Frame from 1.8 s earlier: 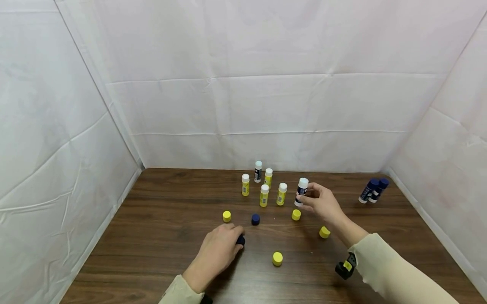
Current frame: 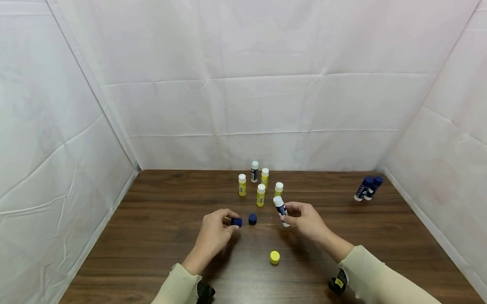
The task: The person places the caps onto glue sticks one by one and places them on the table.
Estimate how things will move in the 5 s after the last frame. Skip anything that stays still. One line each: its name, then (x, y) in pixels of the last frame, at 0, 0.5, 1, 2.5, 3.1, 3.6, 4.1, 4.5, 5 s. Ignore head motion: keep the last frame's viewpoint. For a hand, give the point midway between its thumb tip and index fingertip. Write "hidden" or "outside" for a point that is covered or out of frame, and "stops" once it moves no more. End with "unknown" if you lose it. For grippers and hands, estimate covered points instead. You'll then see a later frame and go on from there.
dark blue glue stick: (282, 210) (276, 216) (271, 218) (265, 225) stops
dark blue cap: (237, 222) (240, 220) (242, 218) (246, 222) stops
left hand: (241, 219) (244, 217) (245, 215) (249, 217) stops
right hand: (281, 210) (276, 215) (273, 218) (266, 224) stops

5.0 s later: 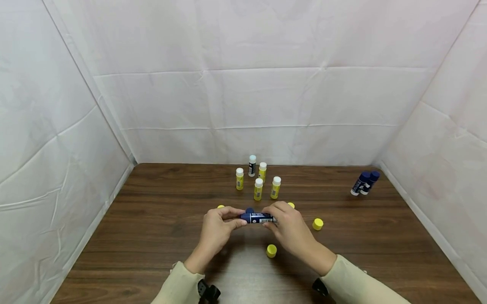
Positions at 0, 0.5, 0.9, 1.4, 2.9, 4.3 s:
dark blue glue stick: (261, 218) (261, 218) (261, 220) (261, 219) (260, 220) (283, 213)
dark blue cap: (246, 218) (245, 218) (246, 219) (247, 218) (250, 216) (274, 207)
right hand: (264, 218) (263, 217) (264, 218) (264, 217) (256, 217) (274, 207)

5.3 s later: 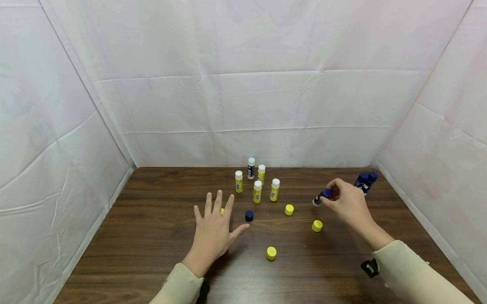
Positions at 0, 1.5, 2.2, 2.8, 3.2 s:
dark blue glue stick: (319, 199) (345, 189) (345, 188) (344, 189) hidden
dark blue cap: (327, 193) (349, 179) (349, 179) hidden hidden
right hand: (323, 194) (349, 177) (348, 177) (344, 176) (335, 183)

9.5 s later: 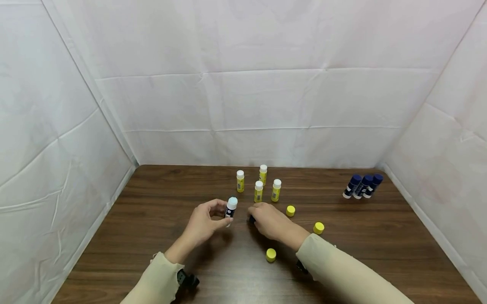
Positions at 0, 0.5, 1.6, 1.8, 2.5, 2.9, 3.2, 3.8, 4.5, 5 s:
dark blue glue stick: (231, 210) (230, 216) (225, 215) (226, 215) (233, 213) (236, 214) (237, 215) (238, 216) stops
dark blue cap: (252, 219) (253, 219) (261, 211) (262, 209) (257, 214) stops
right hand: (254, 216) (255, 216) (262, 209) (263, 207) (259, 211) stops

